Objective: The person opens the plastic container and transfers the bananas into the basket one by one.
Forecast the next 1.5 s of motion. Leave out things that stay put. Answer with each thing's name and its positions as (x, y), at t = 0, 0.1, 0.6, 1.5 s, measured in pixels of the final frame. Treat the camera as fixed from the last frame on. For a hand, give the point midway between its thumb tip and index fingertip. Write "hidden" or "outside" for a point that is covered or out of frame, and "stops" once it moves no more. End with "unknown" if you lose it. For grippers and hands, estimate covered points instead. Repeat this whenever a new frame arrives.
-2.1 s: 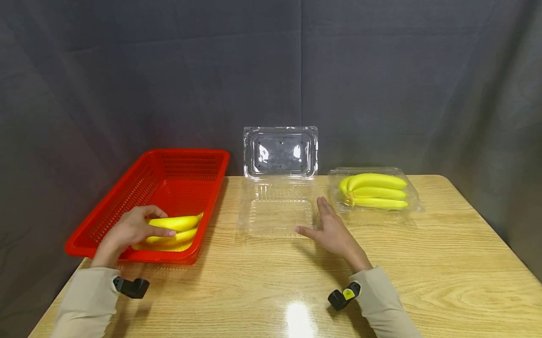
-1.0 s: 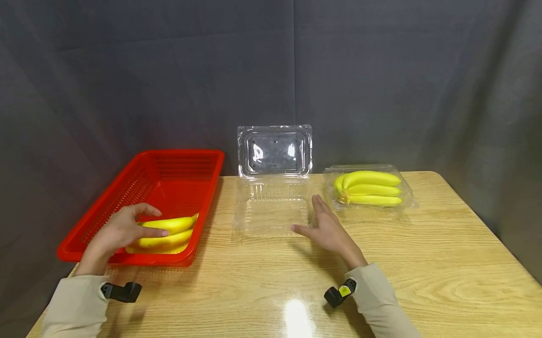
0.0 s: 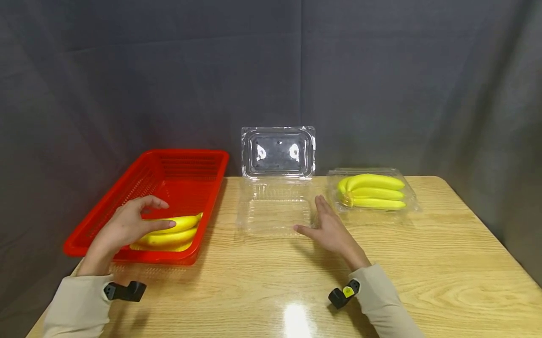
left hand: (179, 213) (180, 212) (190, 204) unknown

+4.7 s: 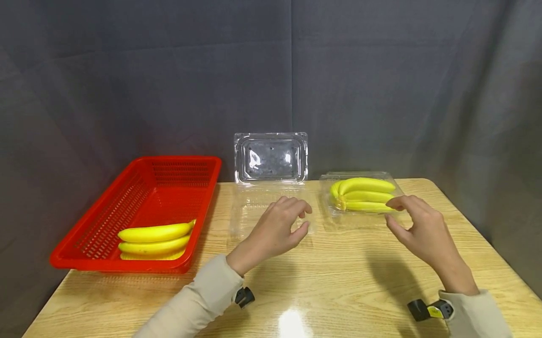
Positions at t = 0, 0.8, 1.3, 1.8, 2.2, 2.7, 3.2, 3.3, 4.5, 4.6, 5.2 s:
left hand: (308, 215) (320, 217) (322, 215) (326, 214) (328, 213) (330, 215) (333, 215) stops
right hand: (382, 210) (387, 211) (389, 212) (393, 213) (396, 214) (401, 215) (405, 215) (405, 215) (400, 213) stops

